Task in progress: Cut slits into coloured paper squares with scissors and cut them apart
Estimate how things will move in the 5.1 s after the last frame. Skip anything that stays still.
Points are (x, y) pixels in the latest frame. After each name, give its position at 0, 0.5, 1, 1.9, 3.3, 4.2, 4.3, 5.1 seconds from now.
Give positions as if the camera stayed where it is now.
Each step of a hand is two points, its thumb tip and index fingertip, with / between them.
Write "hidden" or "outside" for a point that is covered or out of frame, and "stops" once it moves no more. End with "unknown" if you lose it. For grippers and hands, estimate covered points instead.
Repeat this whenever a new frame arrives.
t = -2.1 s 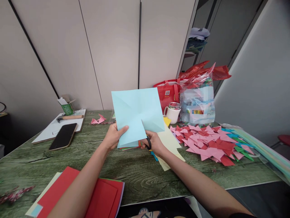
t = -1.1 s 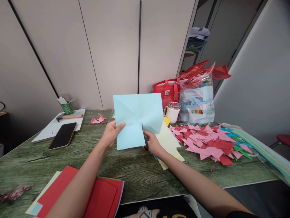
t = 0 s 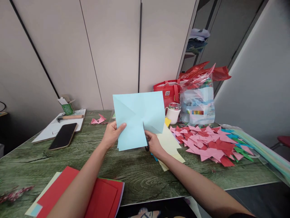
light blue paper sheet: (138, 119) (138, 119) (138, 119) (137, 122) (138, 123) (137, 123) (137, 123) (135, 124)

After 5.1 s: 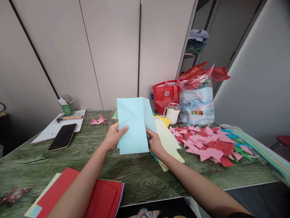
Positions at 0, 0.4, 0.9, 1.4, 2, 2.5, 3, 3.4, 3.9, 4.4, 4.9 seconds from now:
light blue paper sheet: (135, 124) (138, 126) (134, 129) (135, 130) stops

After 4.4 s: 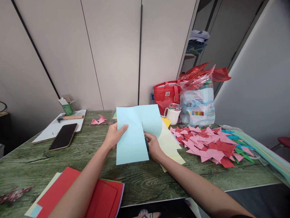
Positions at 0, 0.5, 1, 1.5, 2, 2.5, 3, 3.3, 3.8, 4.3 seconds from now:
right hand: (139, 141)/(137, 137) (139, 141)/(138, 138) (141, 141)/(138, 134) (141, 141)/(138, 135) (140, 141)/(139, 135) (139, 140)/(139, 136) (140, 140)/(139, 137) (139, 139)/(140, 139) (141, 138)/(140, 132) (141, 139)/(140, 131)

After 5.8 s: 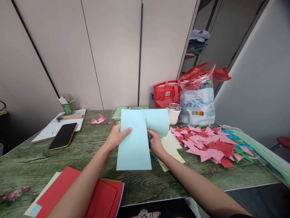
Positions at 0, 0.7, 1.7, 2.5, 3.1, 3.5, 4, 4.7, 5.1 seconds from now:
light blue paper sheet: (138, 134) (138, 135) (137, 139) (137, 139) (137, 139) (137, 139) (138, 140) (138, 140) (137, 144)

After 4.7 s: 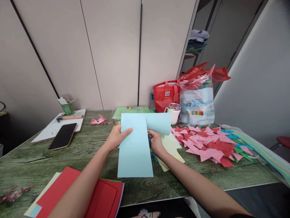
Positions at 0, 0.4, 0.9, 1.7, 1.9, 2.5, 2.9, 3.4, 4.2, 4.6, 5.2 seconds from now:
black-handled scissors: (149, 138) (150, 138) (149, 138) (150, 138) (150, 138) (150, 138) (150, 138) (150, 138) (151, 137) (151, 137) (153, 131)
light blue paper sheet: (138, 140) (138, 144) (137, 144) (138, 144) (138, 144) (138, 144) (138, 144) (138, 144) (138, 145) (138, 145) (131, 130)
left hand: (133, 130)/(132, 129) (134, 132)/(134, 131) (134, 132)/(134, 131) (134, 131)/(134, 130) (134, 132)/(134, 131) (135, 132)/(135, 131) (135, 132)/(135, 131) (135, 132)/(135, 131) (135, 132)/(135, 131) (135, 132)/(135, 132) (125, 123)/(126, 124)
right hand: (142, 137)/(140, 133) (142, 136)/(140, 129) (143, 136)/(141, 129) (143, 136)/(140, 129) (143, 136)/(140, 129) (143, 136)/(140, 128) (143, 135)/(141, 129) (143, 136)/(141, 129) (143, 135)/(141, 129) (144, 135)/(141, 130) (149, 129)/(147, 127)

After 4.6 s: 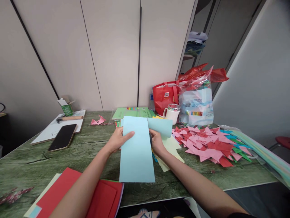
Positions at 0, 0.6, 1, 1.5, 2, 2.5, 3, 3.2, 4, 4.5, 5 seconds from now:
black-handled scissors: (150, 137) (153, 131) (150, 133) (175, 118) (170, 130) (145, 142) (146, 138) (147, 138) (164, 137) (145, 133) (152, 129)
light blue paper sheet: (138, 145) (131, 131) (129, 129) (162, 109) (158, 131) (162, 129) stops
folded light blue paper sheet: hidden (129, 131) (129, 131) (129, 131) (129, 131) (129, 131) (128, 132) (128, 132) (128, 128) (140, 122) (138, 128)
left hand: (135, 133)/(135, 132) (125, 124)/(126, 125) (122, 122)/(124, 123) (136, 142)/(138, 133) (138, 149)/(141, 138) (133, 144)/(131, 131) (132, 151)/(131, 134) (132, 151)/(132, 134) (124, 134)/(130, 131) (130, 129)/(135, 126) (131, 127)/(128, 119)
right hand: (143, 135)/(141, 131) (148, 129)/(146, 127) (142, 135)/(144, 129) (169, 117)/(170, 115) (169, 132)/(169, 131) (145, 148)/(143, 142) (150, 138)/(148, 136) (152, 137)/(150, 137) (157, 143)/(160, 139) (147, 124)/(142, 129) (145, 130)/(146, 125)

